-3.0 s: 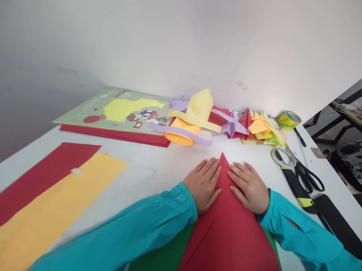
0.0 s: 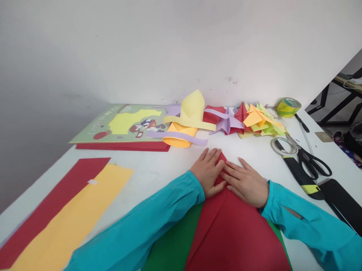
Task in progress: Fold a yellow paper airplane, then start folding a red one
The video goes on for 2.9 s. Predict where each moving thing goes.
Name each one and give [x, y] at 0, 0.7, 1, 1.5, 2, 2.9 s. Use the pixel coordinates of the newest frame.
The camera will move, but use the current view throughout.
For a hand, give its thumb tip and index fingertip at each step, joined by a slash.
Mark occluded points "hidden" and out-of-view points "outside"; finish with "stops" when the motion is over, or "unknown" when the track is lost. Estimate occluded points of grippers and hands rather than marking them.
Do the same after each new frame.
red folded paper sheet: [232, 224] [228, 220] stops
left hand: [225, 182]/[222, 165] [221, 177]/[221, 165] [223, 179]/[222, 165] [217, 184]/[217, 175] [208, 192]/[212, 185] [228, 187]/[219, 168]
right hand: [227, 185]/[219, 175] [229, 175]/[222, 165] [227, 176]/[222, 164] [227, 176]/[222, 164] [227, 176]/[222, 164] [231, 164]/[233, 148]

